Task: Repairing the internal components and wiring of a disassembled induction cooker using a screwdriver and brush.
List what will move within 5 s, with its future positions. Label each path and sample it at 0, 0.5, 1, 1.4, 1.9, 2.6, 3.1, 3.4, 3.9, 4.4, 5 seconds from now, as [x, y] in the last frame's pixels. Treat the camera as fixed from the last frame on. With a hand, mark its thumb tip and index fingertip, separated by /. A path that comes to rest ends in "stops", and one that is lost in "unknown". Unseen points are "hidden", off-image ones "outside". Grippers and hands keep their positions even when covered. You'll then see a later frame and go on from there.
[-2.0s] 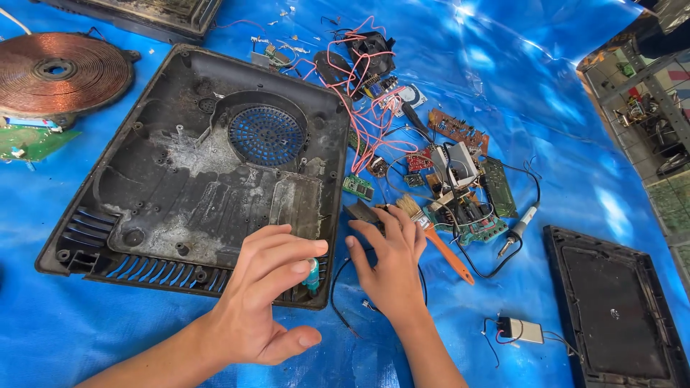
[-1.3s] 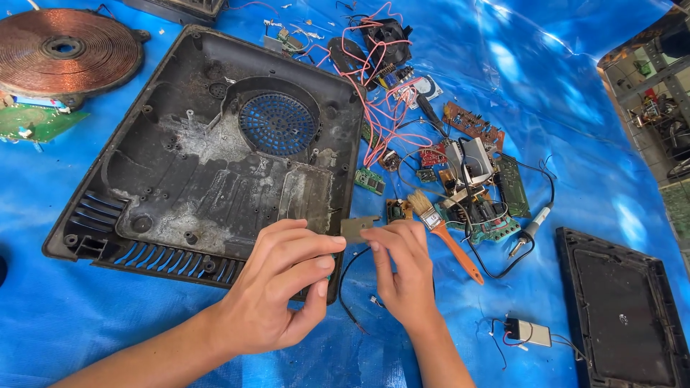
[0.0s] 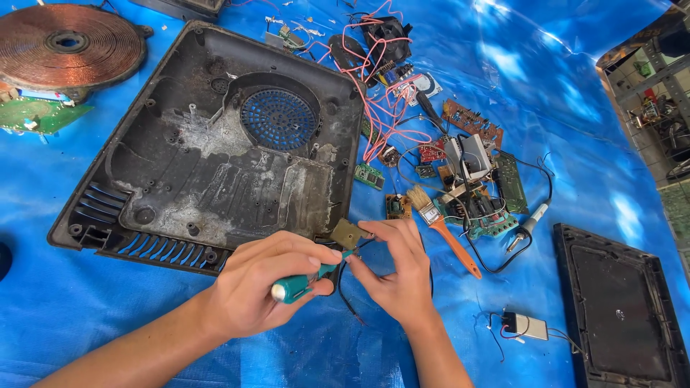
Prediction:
teal screwdriver: [313, 277] [305, 268] [304, 272] [299, 260] [320, 240] [336, 249] [341, 245] [343, 244] [337, 237] [335, 235] [350, 246]
small gray metal heat sink: [346, 235] [356, 239] [358, 241] [364, 237] [393, 232] [415, 237] [404, 246] [411, 239] [404, 231] [411, 225] [413, 232]
left hand: [326, 289]/[315, 266] [322, 280]/[304, 259] [317, 286]/[304, 264] [306, 272]/[289, 251] [320, 250]/[307, 228] [330, 262]/[336, 243] [331, 257]/[347, 238] [330, 251]/[348, 239] [324, 252]/[341, 230] [323, 247]/[335, 225] [337, 255]/[348, 241]
right hand: [349, 254]/[360, 226] [355, 256]/[369, 231] [359, 257]/[370, 229] [362, 256]/[380, 228] [393, 247]/[407, 217] [426, 251]/[424, 216] [421, 249]/[412, 218] [431, 244]/[424, 217] [413, 245]/[419, 214] [414, 246]/[419, 209] [429, 245]/[409, 212]

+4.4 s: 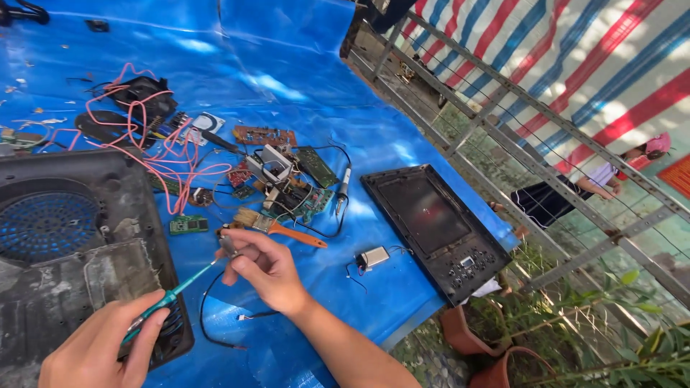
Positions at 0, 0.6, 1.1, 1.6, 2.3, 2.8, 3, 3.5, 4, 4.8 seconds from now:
teal screwdriver: [167, 299] [170, 299] [171, 302] [168, 300] [160, 311] [161, 311] [162, 311] [165, 310] [163, 313] [166, 306]
small gray metal heat sink: [227, 248] [232, 252] [228, 257] [229, 257] [221, 265] [218, 269] stops
left hand: [160, 317]/[163, 291] [161, 315]/[165, 297] [163, 319]/[163, 300] [162, 316]/[164, 299] [161, 317]/[157, 306] [161, 318]/[156, 312] [162, 318]/[155, 314] [167, 319]/[164, 303] [167, 320]/[157, 315] [168, 317]/[164, 301]
right hand: [236, 262]/[226, 232] [245, 254]/[221, 239] [241, 256]/[216, 248] [243, 258]/[219, 244] [211, 279]/[212, 250] [206, 283]/[208, 253] stops

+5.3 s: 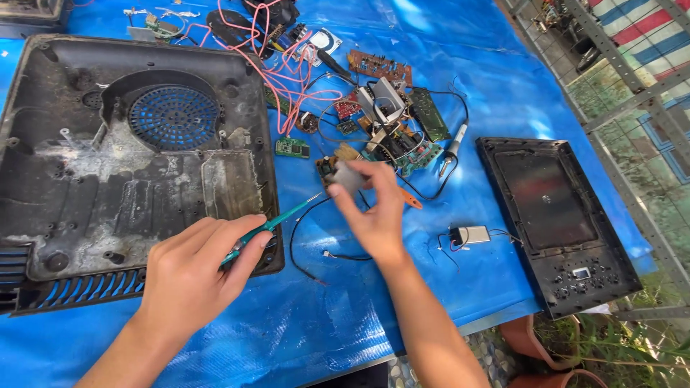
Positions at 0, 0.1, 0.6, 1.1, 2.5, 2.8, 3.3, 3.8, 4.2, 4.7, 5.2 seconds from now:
teal screwdriver: [266, 226] [266, 225] [264, 226] [271, 232] [287, 239] [261, 227] [290, 244] [289, 245] [286, 243] [258, 227] [209, 208]
small gray metal heat sink: [346, 178] [358, 170] [309, 188] [304, 191] stops
left hand: [265, 234]/[261, 223] [263, 233]/[259, 223] [261, 230]/[263, 219] [268, 240]/[268, 227] [279, 255]/[280, 233] [252, 244]/[251, 225] [281, 256]/[281, 236] [282, 255]/[281, 238] [280, 252]/[274, 237] [252, 237]/[233, 199] [219, 229]/[188, 205]
right hand: [334, 186]/[346, 165] [347, 177]/[361, 160] [311, 201]/[310, 175] [294, 224]/[281, 207] [358, 189]/[354, 183] [386, 169]/[382, 178] [340, 200]/[338, 227] [341, 201]/[344, 230] [338, 202]/[345, 233] [331, 207]/[336, 236] [337, 200]/[327, 219]

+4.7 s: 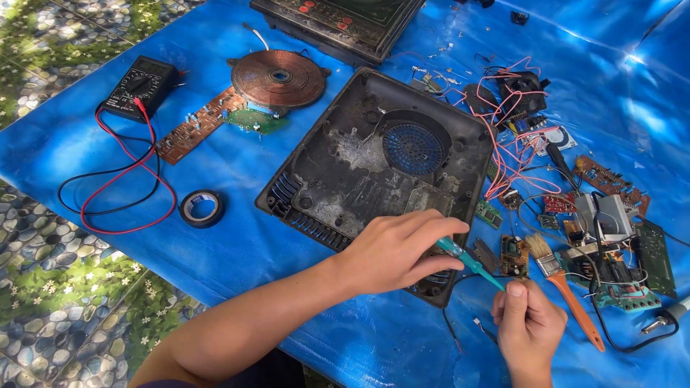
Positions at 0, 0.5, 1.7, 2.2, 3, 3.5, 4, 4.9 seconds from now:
teal screwdriver: [470, 262] [447, 226] [418, 185] [419, 185] [428, 199] [427, 186] [431, 205] [453, 257]
left hand: [461, 266]/[462, 229] [445, 245]/[434, 216] [422, 192]/[425, 174] [426, 194]/[425, 176] [431, 208]/[426, 191] [422, 195]/[425, 159] [431, 216]/[428, 174] [454, 266]/[458, 235]
right hand: [515, 284]/[500, 313] [526, 282]/[501, 292] stops

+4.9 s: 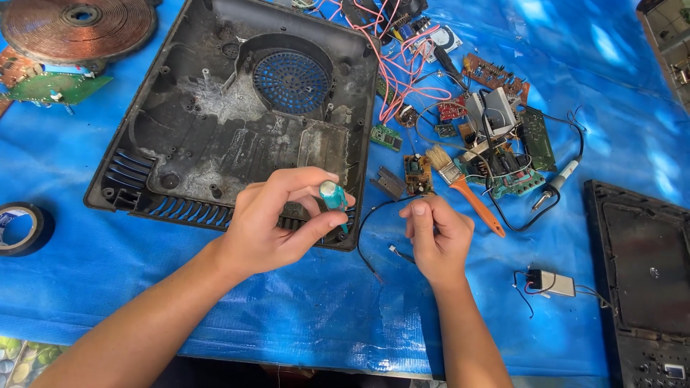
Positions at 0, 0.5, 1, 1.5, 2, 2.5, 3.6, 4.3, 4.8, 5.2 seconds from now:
teal screwdriver: [336, 204] [341, 205] [344, 201] [374, 223] [381, 229] [378, 223] [387, 221] [361, 217] [351, 204] [373, 229]
left hand: [342, 212]/[334, 178] [342, 213]/[339, 178] [342, 211]/[343, 173] [364, 224]/[366, 225] [363, 228]/[366, 233] [358, 231]/[359, 228] [359, 240]/[352, 233] [360, 238]/[341, 237] [355, 225]/[339, 221] [362, 238]/[355, 227]
right hand: [420, 199]/[401, 217] [419, 200]/[401, 217] [419, 201]/[401, 217] [371, 234]/[361, 207] [381, 232]/[364, 211] [375, 228]/[367, 215] [386, 230]/[366, 221] [380, 231]/[383, 217] [361, 236]/[351, 204] [360, 240]/[355, 231]

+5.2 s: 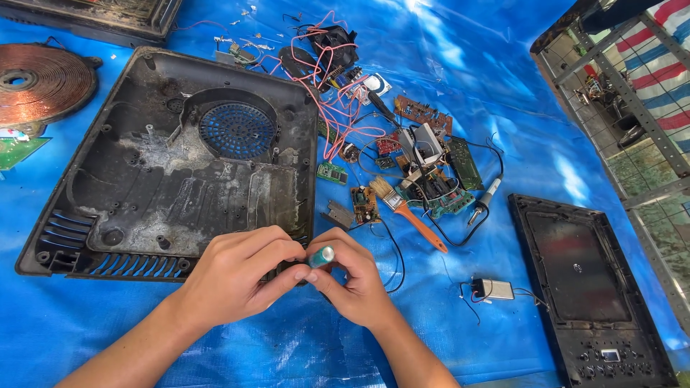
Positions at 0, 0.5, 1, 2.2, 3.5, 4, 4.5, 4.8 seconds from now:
right hand: [307, 270]/[303, 263] [311, 268]/[303, 255] [302, 280]/[309, 268] [302, 269]/[299, 265] [307, 277]/[305, 265] [316, 264]/[312, 256] [315, 266]/[301, 265] [306, 276]/[300, 284]

